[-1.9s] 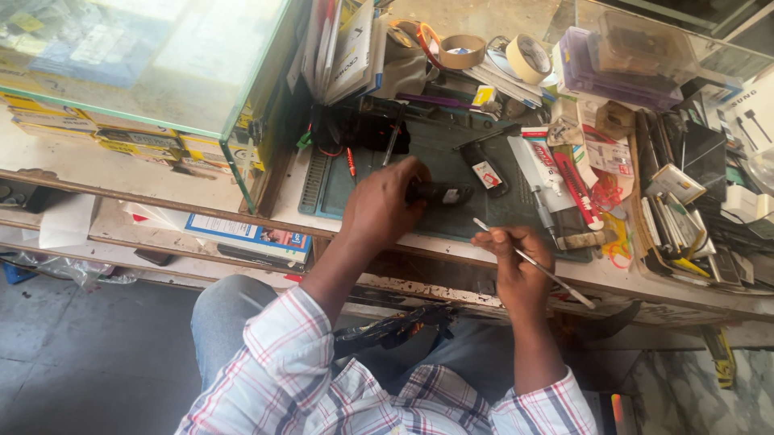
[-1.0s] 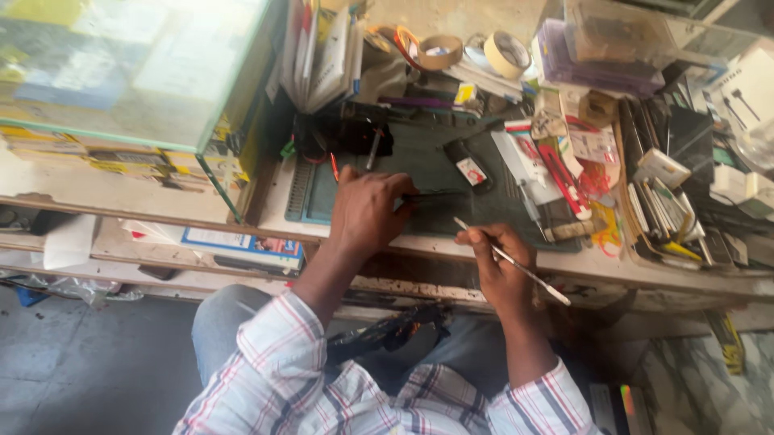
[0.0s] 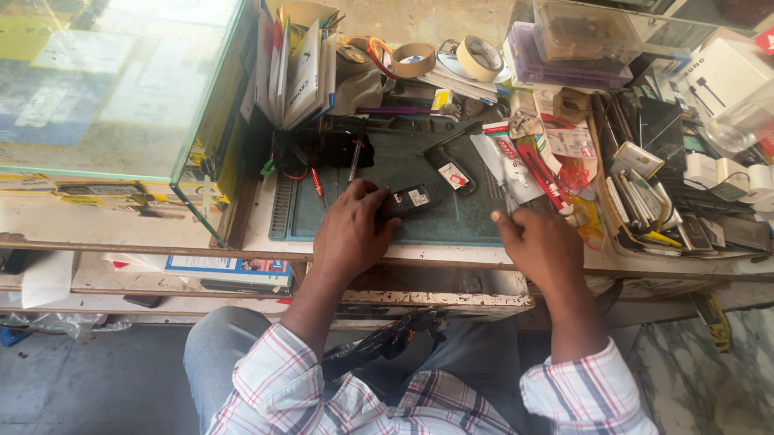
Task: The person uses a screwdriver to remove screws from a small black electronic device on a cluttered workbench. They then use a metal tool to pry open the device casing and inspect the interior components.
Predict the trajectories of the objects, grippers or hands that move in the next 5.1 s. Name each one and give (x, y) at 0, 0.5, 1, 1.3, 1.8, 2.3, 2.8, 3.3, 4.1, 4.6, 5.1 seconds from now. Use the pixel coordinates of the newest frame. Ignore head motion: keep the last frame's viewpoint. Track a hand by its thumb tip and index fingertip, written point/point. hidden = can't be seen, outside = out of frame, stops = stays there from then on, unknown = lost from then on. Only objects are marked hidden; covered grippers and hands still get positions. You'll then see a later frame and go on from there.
small black mobile phone: (403, 201) (411, 209) (413, 211) (412, 215) (403, 215) stops
thin metal spudger: (504, 211) (489, 205) stops
silver precision screwdriver: (510, 201) (510, 201) (524, 181) (449, 197) (429, 203) (428, 203) (416, 204) (419, 200) stops
left hand: (396, 220)/(385, 189) (394, 228)/(390, 198) (396, 229)/(394, 200) (395, 231)/(396, 200) stops
right hand: (496, 215)/(519, 238) (514, 195)/(532, 198) (518, 180)/(522, 176) (439, 211)/(470, 165) (423, 215)/(441, 170) (423, 215)/(436, 171) (412, 215)/(411, 173) (415, 214)/(413, 170) (423, 217)/(426, 166) stops

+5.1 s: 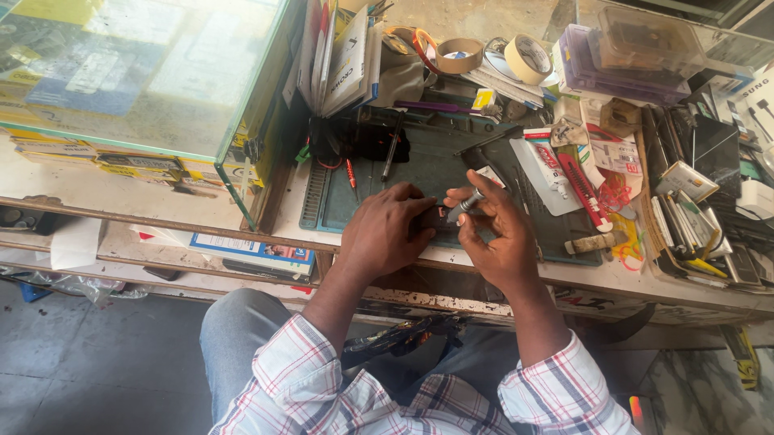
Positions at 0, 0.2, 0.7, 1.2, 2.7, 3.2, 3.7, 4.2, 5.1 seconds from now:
small black mobile phone: (440, 217) (440, 218) (449, 217) (451, 215) (453, 215) (455, 218) (449, 221) (448, 230) (455, 206)
silver precision screwdriver: (466, 203) (466, 204) (543, 170) (550, 163) (579, 196) stops
pry blade with tape-wrapped handle: (590, 243) (590, 243) (590, 243) (590, 243) (590, 243) (613, 241) (632, 252) (538, 258) (511, 250)
left hand: (429, 232)/(432, 202) (429, 233)/(432, 203) (429, 231)/(432, 200) (431, 229)/(433, 198) (434, 232)/(432, 196) (434, 232)/(438, 197) (428, 233)/(439, 199) (432, 241)/(435, 222) (430, 213)/(419, 173)
right hand: (461, 218)/(470, 170) (461, 218)/(472, 171) (525, 188)/(565, 140) (536, 165)/(543, 160) (601, 194)/(609, 185) (613, 249)/(611, 225) (583, 245)/(585, 227) (502, 259)/(506, 248) (477, 235)/(485, 210)

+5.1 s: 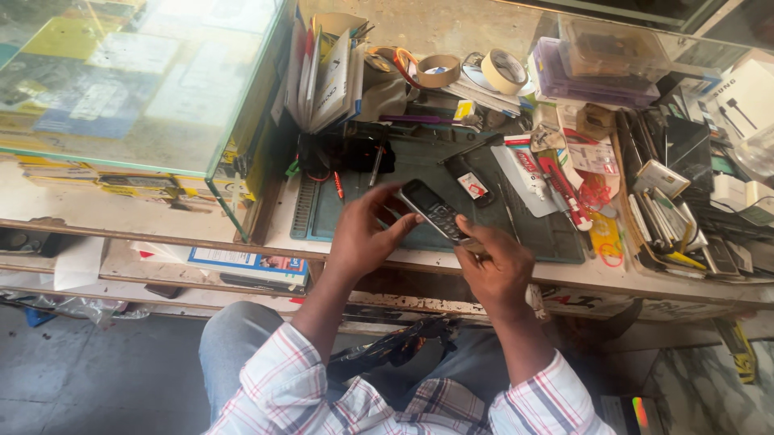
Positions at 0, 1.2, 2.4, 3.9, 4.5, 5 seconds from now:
small black mobile phone: (435, 213) (404, 205) (407, 204) stops
pry blade with tape-wrapped handle: (474, 248) (441, 244) (442, 245) (433, 237) hidden hidden
left hand: (412, 220)/(400, 183) (410, 175)/(406, 185) (426, 180)/(411, 188) (444, 191)/(410, 193) (442, 192)/(413, 189) (436, 192)/(414, 190)
right hand: (458, 239)/(462, 214) (427, 249)/(432, 242) (430, 248)/(428, 253) (430, 246)/(430, 244) stops

